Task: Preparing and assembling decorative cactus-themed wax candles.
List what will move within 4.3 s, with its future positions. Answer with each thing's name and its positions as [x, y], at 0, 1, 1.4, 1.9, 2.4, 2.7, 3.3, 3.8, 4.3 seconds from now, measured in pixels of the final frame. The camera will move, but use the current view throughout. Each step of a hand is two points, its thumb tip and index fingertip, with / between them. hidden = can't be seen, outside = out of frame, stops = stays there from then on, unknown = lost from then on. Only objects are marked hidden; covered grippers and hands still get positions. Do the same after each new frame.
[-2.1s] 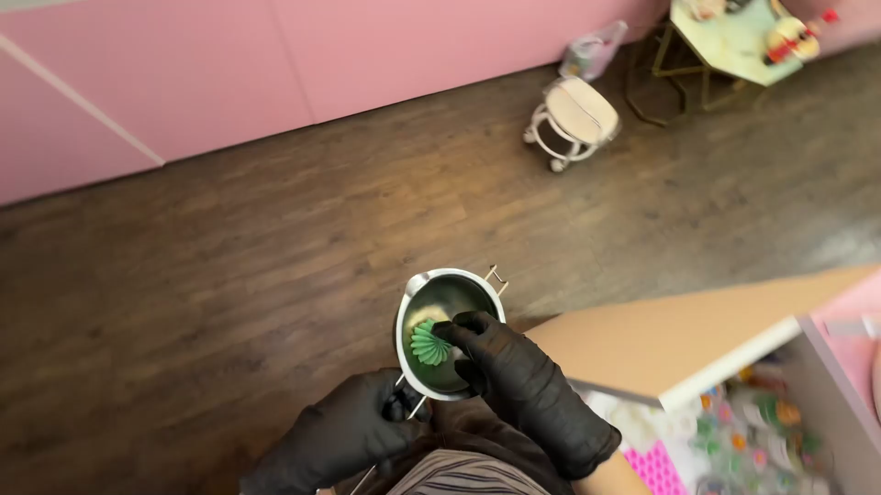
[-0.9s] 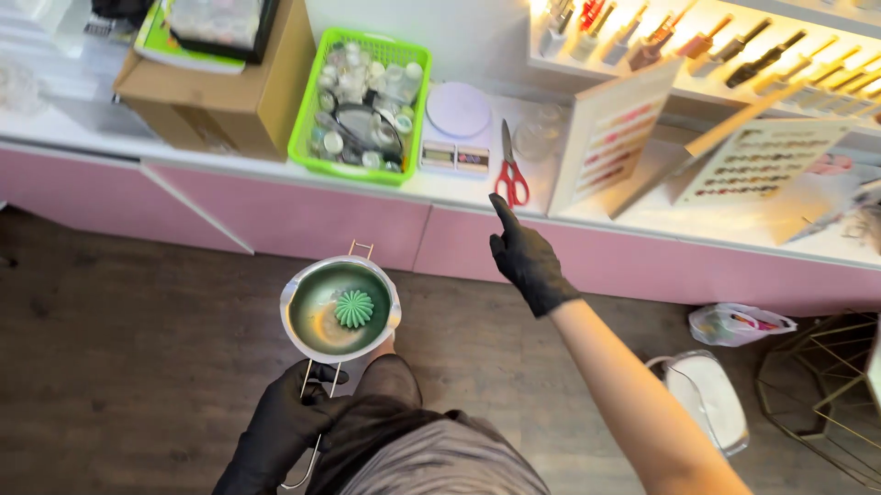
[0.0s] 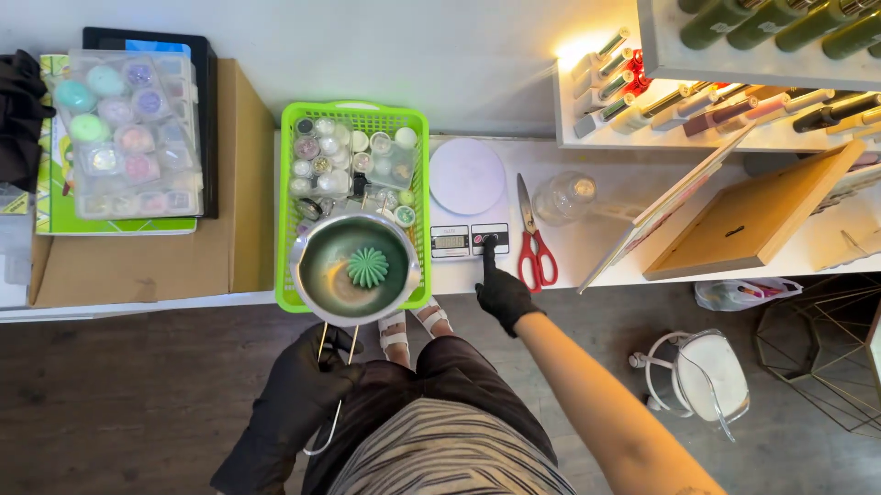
steel melting pot with wire handle: [355, 269] [449, 248] [447, 251] [486, 266] [486, 266] [486, 266] [486, 266] [486, 266] [454, 273]
green ribbed wax cactus: [368, 267] [448, 243] [448, 249] [491, 258] [491, 258] [491, 258] [491, 258] [491, 258] [459, 263]
left hand: [359, 373]/[352, 352] [417, 294]/[406, 270] [417, 288]/[404, 268] [401, 274]/[385, 255] [339, 265]/[332, 264] [342, 269]/[333, 266] [332, 289]/[322, 285] [447, 314]/[432, 298] [456, 343]/[446, 340]
right hand: [478, 292]/[488, 241] [463, 345]/[474, 346] [469, 341]/[478, 323] [477, 343]/[483, 336] [497, 356]/[500, 352] [501, 344]/[506, 350] [493, 334]/[499, 343] [490, 355]/[479, 347] [492, 335]/[479, 315]

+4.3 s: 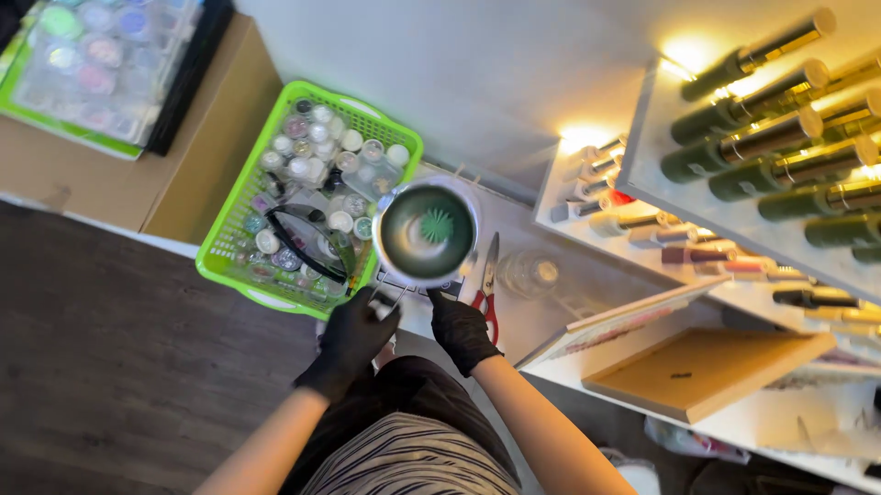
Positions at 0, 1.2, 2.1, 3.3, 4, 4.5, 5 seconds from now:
steel melting pot with wire handle: [427, 232] outside outside outside outside outside outside
green ribbed wax cactus: [435, 226] outside outside outside outside outside outside
left hand: [400, 312]/[391, 306] outside outside outside outside outside outside
right hand: [439, 316]/[434, 293] [132, 389]/[125, 376] outside outside outside outside outside

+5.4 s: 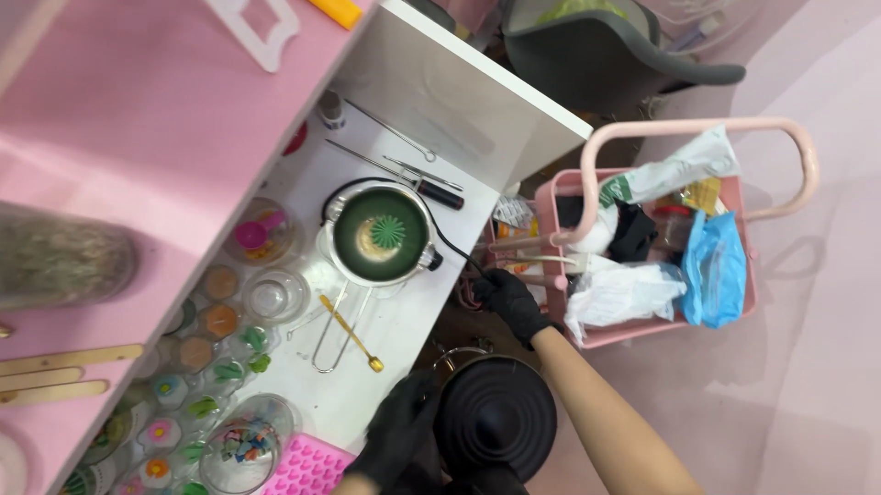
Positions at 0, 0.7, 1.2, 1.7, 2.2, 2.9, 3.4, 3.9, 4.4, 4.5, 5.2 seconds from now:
black hot plate plug and cord: [482, 276] [512, 313] [553, 290] [567, 273] [586, 237] [593, 230] [591, 233] [590, 281] stops
white power strip: hidden hidden [574, 233] [576, 232] [583, 227] [587, 218] [597, 218] [600, 252] stops
white printed plastic packet: [624, 294] [624, 294] [632, 266] [607, 288] [621, 286] [626, 283] [632, 289] [620, 294] [622, 296] [662, 308] [662, 308]
left hand: [436, 399]/[427, 370] [520, 332]/[524, 325] [548, 302]/[557, 298] [557, 296]/[564, 287] [569, 257]/[570, 251] [577, 255]/[583, 243] [580, 255]/[588, 246] [448, 272]/[461, 267] [407, 261]/[414, 254] [411, 262]/[414, 257] outside
right hand: [479, 285]/[479, 284] [547, 262]/[547, 250] [570, 250]/[574, 217] [597, 247]/[586, 232] [592, 253]/[579, 225] [590, 243]/[586, 215] [592, 252]/[587, 220] [616, 213]/[617, 206] [636, 292]/[643, 272] [638, 326]/[646, 306] outside

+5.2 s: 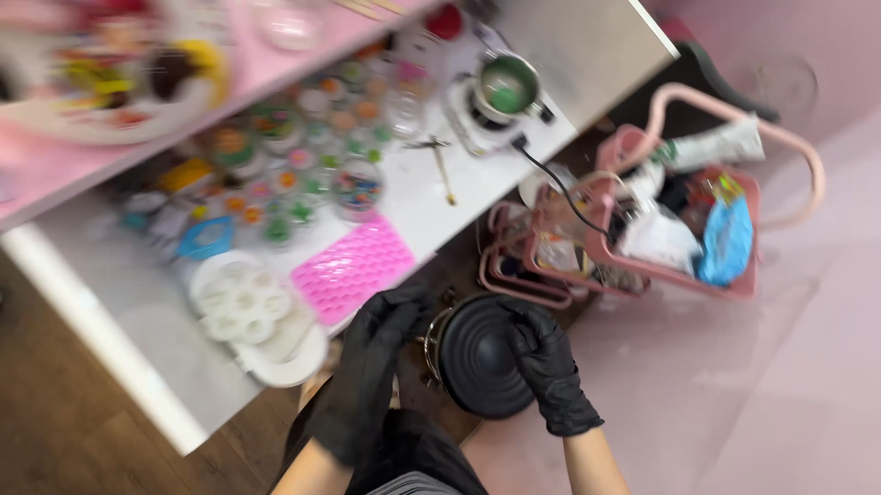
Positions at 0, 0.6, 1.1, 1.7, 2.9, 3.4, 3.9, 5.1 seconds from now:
white plug with cord: hidden hidden [454, 212] [454, 212] [454, 212] [454, 212] [474, 165] [472, 156]
black fan plug with cord: hidden hidden [424, 149] [424, 149] [424, 149] [424, 149] [424, 149] [480, 176]
left hand: [402, 313]/[415, 294] outside outside [91, 175]/[115, 176] [427, 174]/[427, 178] [451, 164]/[453, 168] [455, 163]/[455, 168] [481, 172]/[477, 178]
right hand: [510, 330]/[509, 303] outside [27, 336]/[39, 317] [224, 180]/[219, 184] [457, 220]/[458, 213] [487, 204]/[492, 205] [474, 173]/[477, 174] [472, 163]/[474, 165]

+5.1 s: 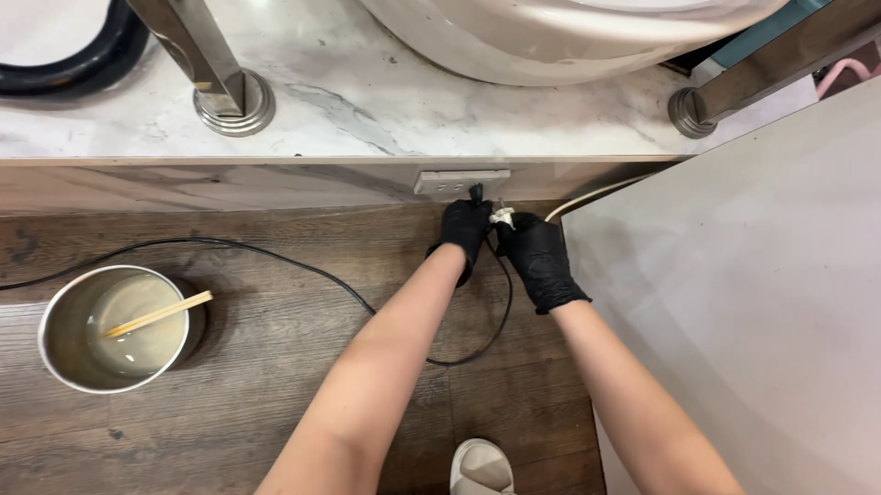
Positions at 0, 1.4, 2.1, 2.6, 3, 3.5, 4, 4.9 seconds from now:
white plug with cord: [502, 216] [490, 212] [466, 312] [466, 312] [466, 312] [466, 312] hidden hidden
black fan plug with cord: [476, 194] [459, 214] [465, 278] [465, 278] [465, 278] [465, 278] hidden hidden
left hand: [495, 202]/[488, 216] [467, 204]/[466, 235] [401, 367]/[406, 357] outside outside outside outside unknown
right hand: [502, 227]/[504, 225] [481, 214]/[490, 230] [555, 436]/[553, 409] unknown

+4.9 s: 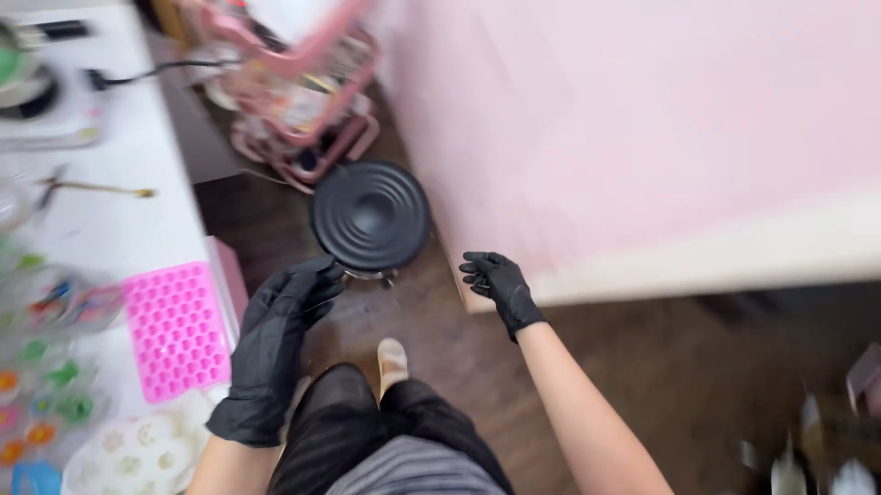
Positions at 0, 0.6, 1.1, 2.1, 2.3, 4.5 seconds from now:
left hand: [304, 274]/[324, 263] [172, 325]/[189, 309] [94, 330]/[112, 308] [276, 255]/[257, 256] [252, 235]/[220, 237] [154, 277]/[99, 288]
right hand: [477, 257]/[466, 256] [300, 225]/[294, 228] [224, 144]/[220, 143] [202, 196]/[207, 192] [213, 187]/[230, 181] [290, 168]/[296, 173]

